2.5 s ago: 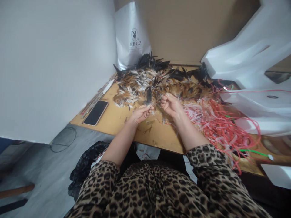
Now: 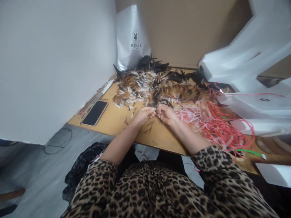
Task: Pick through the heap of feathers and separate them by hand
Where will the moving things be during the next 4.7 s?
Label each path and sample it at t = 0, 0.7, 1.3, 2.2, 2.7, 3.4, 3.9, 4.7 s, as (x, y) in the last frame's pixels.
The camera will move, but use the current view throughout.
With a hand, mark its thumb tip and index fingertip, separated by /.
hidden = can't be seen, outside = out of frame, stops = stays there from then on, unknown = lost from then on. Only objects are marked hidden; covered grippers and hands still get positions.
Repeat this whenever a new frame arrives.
left hand: (155, 109)/(155, 112) (156, 111)/(155, 115) (154, 108)/(153, 111) (154, 108)/(154, 110) (155, 108)/(154, 111) (155, 115)/(155, 118) (158, 110)/(157, 114) (157, 114)/(156, 117)

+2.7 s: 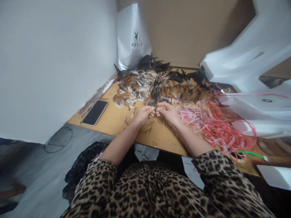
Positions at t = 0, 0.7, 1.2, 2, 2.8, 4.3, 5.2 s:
bunch of brown and black feathers: (156, 97) (158, 101) (161, 100) (159, 102) (158, 101) (158, 101) (156, 106)
left hand: (155, 108)/(154, 111) (156, 115)/(156, 118) (158, 110)/(157, 114) (157, 114)/(156, 117) (159, 113)/(158, 115) (153, 110)/(154, 112) (156, 119)/(153, 117)
right hand: (156, 108)/(157, 105) (156, 115)/(158, 118) (160, 111)/(161, 114) (158, 113)/(161, 114) (158, 111)/(159, 111) (158, 111)/(160, 112) (156, 117)/(158, 120)

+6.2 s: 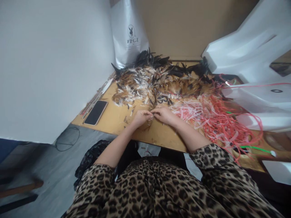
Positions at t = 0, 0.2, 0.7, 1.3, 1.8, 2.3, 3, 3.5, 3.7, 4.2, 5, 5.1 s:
right hand: (154, 114)/(150, 114) (154, 114)/(152, 115) (155, 113)/(155, 115) (154, 115)/(154, 116) (154, 113)/(152, 115) (154, 113)/(152, 115) (153, 114)/(152, 115) (155, 114)/(154, 114) (156, 113)/(154, 114) (157, 111)/(156, 112) stops

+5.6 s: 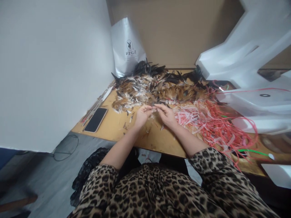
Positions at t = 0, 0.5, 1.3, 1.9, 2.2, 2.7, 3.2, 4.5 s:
bunch of brown and black feathers: (156, 102) (162, 102) (159, 103) (159, 102) (159, 102) (158, 104) (158, 102) (196, 95)
left hand: (155, 111)/(152, 109) (155, 107)/(152, 105) (158, 110)/(155, 110) (156, 110)/(155, 111) (157, 109)/(156, 109) (156, 110)/(155, 112) (159, 112)/(156, 112) (157, 110)/(157, 111)
right hand: (158, 110)/(154, 105) (163, 104)/(163, 104) (158, 109)/(160, 110) (158, 109)/(161, 110) (157, 109)/(161, 111) (158, 111)/(160, 112) (159, 109)/(161, 111) (194, 102)/(195, 103)

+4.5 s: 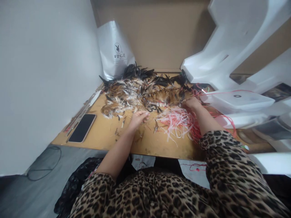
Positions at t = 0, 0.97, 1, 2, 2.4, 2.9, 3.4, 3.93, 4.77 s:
small brown feather tuft: hidden (176, 100) (175, 100) (170, 102) (172, 103) (170, 102) (173, 97) (174, 89) hidden
left hand: (149, 113)/(149, 114) (149, 113)/(149, 114) (149, 113)/(149, 114) (160, 108)/(162, 106) (167, 108)/(170, 105) (169, 104)/(166, 106) (137, 103)/(137, 102) (133, 107)/(133, 105) (132, 107)/(133, 105)
right hand: (182, 104)/(183, 105) (178, 105)/(179, 106) (177, 103)/(179, 105) (174, 101)/(179, 102) (173, 105)/(176, 106) (171, 98)/(173, 100) (171, 97)/(173, 99) (172, 95)/(171, 91) (176, 103)/(178, 105)

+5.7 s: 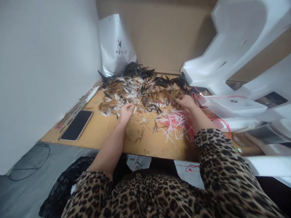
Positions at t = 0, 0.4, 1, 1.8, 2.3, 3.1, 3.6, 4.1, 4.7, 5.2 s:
brown feather: hidden (179, 94) (179, 96) (146, 105) (143, 105) (140, 105) (139, 105) hidden hidden hidden
left hand: (134, 107)/(135, 105) (134, 107)/(135, 105) (132, 105)/(132, 103) (132, 104)/(133, 104) (140, 109)/(140, 108) (141, 110)/(141, 110) (140, 110)/(140, 110) (130, 102)/(130, 103) (135, 105)/(134, 106) (134, 105)/(133, 105)
right hand: (175, 101)/(178, 102) (180, 89)/(178, 95) (181, 93)/(181, 95) (149, 112)/(149, 113) (145, 107)/(145, 108) (141, 107)/(141, 108) (140, 107)/(141, 108) (139, 108)/(136, 108) (142, 106)/(140, 107) (142, 101)/(141, 99)

